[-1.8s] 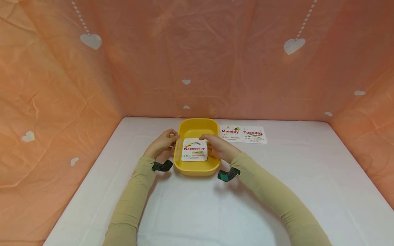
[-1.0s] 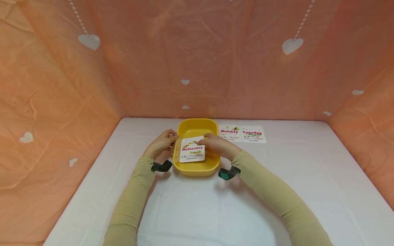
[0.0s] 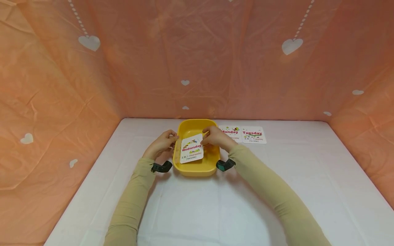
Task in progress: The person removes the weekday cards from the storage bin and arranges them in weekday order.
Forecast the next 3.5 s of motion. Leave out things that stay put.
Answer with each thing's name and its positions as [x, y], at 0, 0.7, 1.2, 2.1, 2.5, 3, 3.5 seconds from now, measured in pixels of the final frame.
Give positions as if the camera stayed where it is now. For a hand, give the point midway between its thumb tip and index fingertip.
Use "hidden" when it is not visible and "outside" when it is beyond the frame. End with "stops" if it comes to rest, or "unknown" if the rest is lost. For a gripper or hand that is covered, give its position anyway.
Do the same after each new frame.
Wednesday card: [191, 148] [192, 149] [192, 148] [192, 146] [192, 144] [193, 142] [196, 138]

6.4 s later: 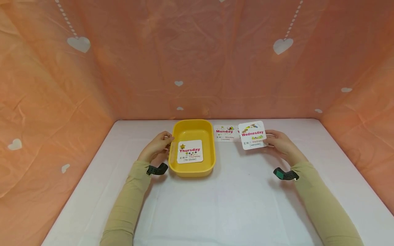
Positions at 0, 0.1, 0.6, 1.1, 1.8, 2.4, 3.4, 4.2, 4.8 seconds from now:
Wednesday card: [253, 135] [255, 135] [265, 131] [274, 131] [274, 132] [273, 133] [271, 133] stops
right hand: [261, 136] [263, 136] [274, 134] [282, 135] [283, 135] [282, 135] [280, 136] stops

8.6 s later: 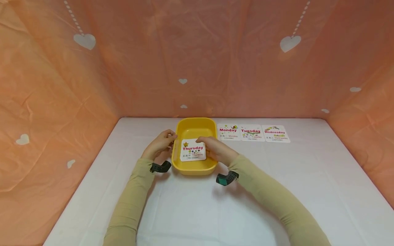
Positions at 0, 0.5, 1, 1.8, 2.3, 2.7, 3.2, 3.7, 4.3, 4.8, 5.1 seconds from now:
Thursday card: [193, 150] [192, 149] [191, 148] [191, 147] [190, 147] [190, 146] [191, 146] [191, 147] [192, 142] [194, 141] [197, 139]
right hand: [194, 141] [194, 141] [195, 140] [198, 136] [196, 137] [196, 137] [196, 139] [197, 139] [198, 135] [200, 133] [203, 131]

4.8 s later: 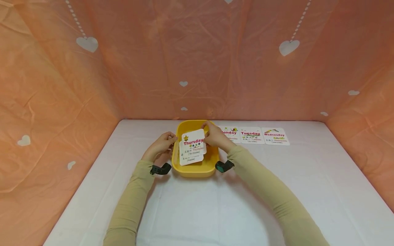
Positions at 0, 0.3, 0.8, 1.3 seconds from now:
Thursday card: [194, 143] [197, 141] [200, 139] [216, 136]
right hand: [200, 134] [203, 132] [207, 131] [226, 130]

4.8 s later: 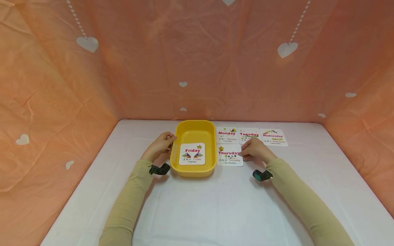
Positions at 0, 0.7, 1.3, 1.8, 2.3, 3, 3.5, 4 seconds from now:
right hand: [238, 153] [238, 154] [239, 154] [239, 154] [239, 154] [238, 154] [232, 144] [219, 135]

